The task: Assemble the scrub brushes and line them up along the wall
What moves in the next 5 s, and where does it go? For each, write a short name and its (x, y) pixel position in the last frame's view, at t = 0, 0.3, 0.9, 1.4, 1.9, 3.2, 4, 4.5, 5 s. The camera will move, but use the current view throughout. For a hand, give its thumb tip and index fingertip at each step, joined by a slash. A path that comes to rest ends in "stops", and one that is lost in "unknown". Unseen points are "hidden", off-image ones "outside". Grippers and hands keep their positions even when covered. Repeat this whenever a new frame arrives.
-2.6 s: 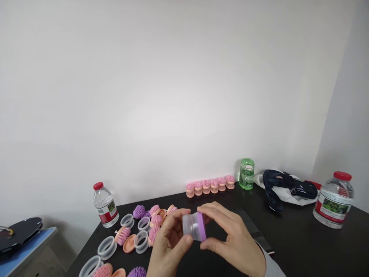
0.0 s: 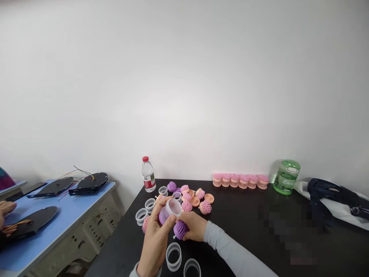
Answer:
clear plastic brush body: (172, 209) (198, 203) (224, 201) (225, 203) (225, 204) (223, 201) hidden hidden (210, 180)
purple brush cap: (164, 217) (190, 207) (216, 202) (218, 204) (217, 204) (216, 202) hidden hidden (210, 182)
purple bristle head: (180, 229) (221, 198) (242, 201) (243, 207) (241, 203) (238, 201) (214, 188) (210, 176) (210, 175)
left hand: (174, 211)/(170, 199) (197, 204)/(195, 193) (235, 210)/(224, 194) (231, 208)/(224, 198) (235, 214)/(223, 195) (229, 208)/(220, 192) (210, 195)/(215, 185) (212, 177)/(209, 173) (197, 181)/(195, 178)
right hand: (183, 243)/(175, 228) (217, 207)/(214, 191) (234, 216)/(232, 189) (237, 216)/(233, 198) (251, 223)/(233, 184) (235, 223)/(234, 181) (241, 227)/(232, 199) unknown

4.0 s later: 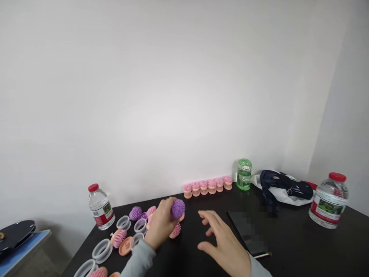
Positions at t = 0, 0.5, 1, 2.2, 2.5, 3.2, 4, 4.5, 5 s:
purple bristle head: (178, 209) (180, 191) stops
clear plastic brush body: hidden hidden outside outside outside (167, 225) (159, 224) (168, 229) (166, 227)
pink bristle head: (175, 230) (175, 230) (175, 230) (175, 230) (172, 235) (192, 208) (195, 223) (201, 227) (197, 225)
left hand: (175, 217)/(180, 204) (182, 192)/(179, 188) (164, 202)/(161, 199) outside/(156, 256) outside/(168, 258) (180, 222)/(175, 207) (189, 240)/(184, 216) (196, 243)/(191, 222) (194, 241)/(187, 218)

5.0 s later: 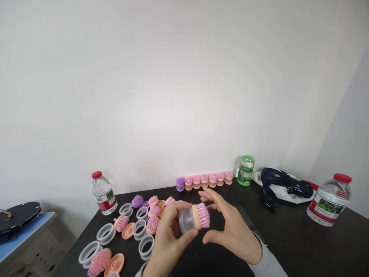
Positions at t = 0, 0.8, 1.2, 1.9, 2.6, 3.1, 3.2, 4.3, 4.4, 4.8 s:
clear plastic brush body: (187, 219) (180, 230) hidden (144, 229) (202, 226) hidden hidden (209, 227) stops
pink bristle head: (201, 215) (198, 221) (182, 211) (154, 206) (175, 219) (175, 223) (176, 224) (181, 227) stops
left hand: (198, 230)/(191, 208) (194, 235)/(188, 213) (172, 219)/(174, 205) (165, 211)/(155, 195) (191, 232)/(179, 207) (193, 238)/(183, 211) (193, 238)/(183, 211) (203, 236)/(187, 215) (202, 235)/(187, 214) (199, 232)/(185, 214)
right hand: (204, 236)/(202, 190) (195, 230)/(191, 210) (194, 217)/(188, 215) unknown

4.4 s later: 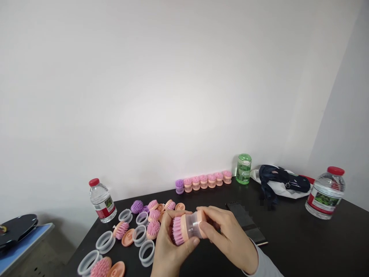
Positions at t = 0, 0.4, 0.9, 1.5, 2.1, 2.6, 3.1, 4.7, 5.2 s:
clear plastic brush body: (193, 225) (191, 224) (191, 225) (189, 228) (194, 229) (193, 224) (199, 228) (232, 184) (231, 186)
pink bristle head: (180, 229) (177, 229) (176, 230) (175, 230) (181, 237) (180, 228) (184, 235) (233, 180) (231, 182)
peach brush cap: (202, 223) (200, 222) (200, 224) (199, 229) (202, 225) (201, 223) (206, 227) (232, 187) (231, 189)
left hand: (199, 237)/(185, 217) (196, 234)/(183, 216) (198, 241)/(184, 221) (191, 237)/(183, 222) (200, 242)/(187, 223) (196, 241)/(181, 210) (196, 242)/(191, 225) unknown
right hand: (197, 221)/(203, 234) (204, 233)/(191, 210) (200, 238)/(191, 207) (206, 235)/(188, 217) (198, 222)/(197, 230) (197, 231)/(199, 227) (197, 213)/(197, 229) (230, 179)/(232, 175) (193, 227)/(188, 213)

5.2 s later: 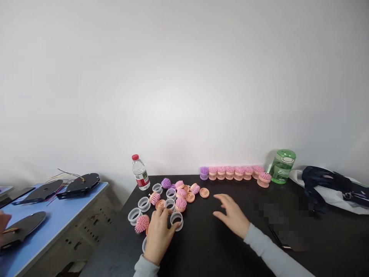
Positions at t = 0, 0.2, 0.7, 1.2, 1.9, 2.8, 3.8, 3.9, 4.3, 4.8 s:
clear plastic brush body: (176, 221) (176, 220) (173, 220) (204, 208) (215, 207) (214, 205) (214, 207) (214, 207) (211, 202) (178, 194)
pink bristle head: (180, 204) (180, 204) (188, 204) (218, 200) (230, 206) (228, 204) (227, 207) (227, 206) (221, 201) (177, 183)
left hand: (175, 220)/(174, 215) (175, 227)/(176, 215) (176, 224)/(177, 211) (208, 215)/(201, 197) (222, 219)/(215, 198) (222, 216)/(210, 193) (221, 220)/(208, 196) (221, 220)/(208, 197) (213, 210)/(211, 195) (187, 189)/(176, 177)
right hand: (217, 210)/(212, 197) (188, 212)/(185, 198) (185, 210)/(187, 202) (215, 208)/(216, 189) (224, 216)/(222, 197) (233, 229)/(227, 181) (226, 223)/(221, 188) (230, 222)/(222, 186) (216, 210)/(214, 191) (205, 191)/(205, 184)

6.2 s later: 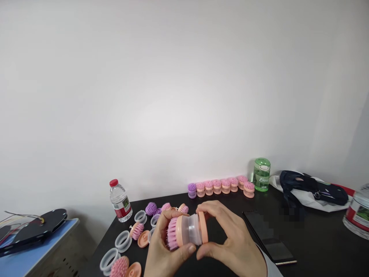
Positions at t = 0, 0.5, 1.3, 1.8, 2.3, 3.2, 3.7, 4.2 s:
clear plastic brush body: (191, 230) (191, 234) (193, 237) (202, 240) (193, 238) (217, 230) (223, 228) (242, 191)
pink bristle head: (175, 233) (172, 238) (177, 241) (185, 249) (176, 243) (194, 228) (221, 219) (242, 187)
peach brush cap: (203, 228) (204, 233) (204, 235) (211, 238) (203, 237) (220, 235) (224, 234) (242, 195)
left hand: (195, 244)/(180, 218) (194, 263)/(181, 222) (200, 270)/(185, 226) (208, 272)/(188, 225) (203, 262)/(185, 221) (187, 231)/(192, 212) unknown
right hand: (192, 251)/(195, 212) (194, 267)/(196, 217) outside/(194, 214) (217, 244)/(196, 215) (208, 269)/(198, 237) (190, 251)/(185, 213) (222, 229)/(222, 215) (240, 187)/(241, 182)

